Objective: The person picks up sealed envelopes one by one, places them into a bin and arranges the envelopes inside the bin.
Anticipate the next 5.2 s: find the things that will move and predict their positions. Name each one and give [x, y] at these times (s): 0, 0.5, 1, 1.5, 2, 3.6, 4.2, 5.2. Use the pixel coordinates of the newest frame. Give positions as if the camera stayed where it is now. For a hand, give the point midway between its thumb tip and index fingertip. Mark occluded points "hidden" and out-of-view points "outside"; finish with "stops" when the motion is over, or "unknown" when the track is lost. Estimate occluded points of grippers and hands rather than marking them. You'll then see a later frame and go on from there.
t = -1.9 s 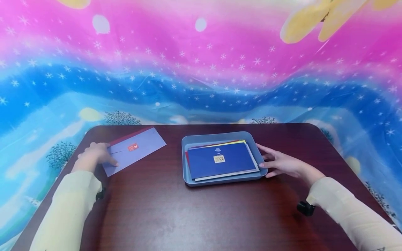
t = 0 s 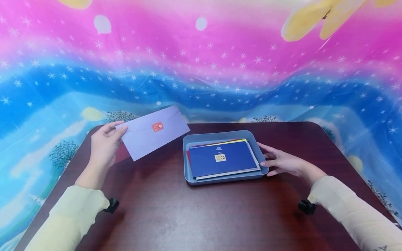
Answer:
lavender envelope: [155, 132] [172, 133] [190, 143] [216, 154] [222, 156] [225, 158] stops
dark red envelope: [121, 153] [121, 153] [121, 153] [121, 153] [121, 153] [121, 153] [121, 153] [131, 145]
left hand: [128, 124] [138, 129] [154, 135] [183, 143] [192, 143] [150, 135] [113, 147] [112, 155]

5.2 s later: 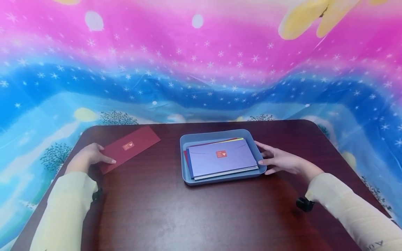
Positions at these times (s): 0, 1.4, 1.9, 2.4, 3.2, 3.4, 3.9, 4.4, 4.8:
dark red envelope: [128, 148] [134, 149] [133, 143] [146, 130] [186, 139] [196, 145] [208, 153] [215, 158] [218, 157]
left hand: [107, 157] [110, 144] [103, 130] [110, 127] [150, 135] [160, 139] [176, 144] [184, 145] [187, 144]

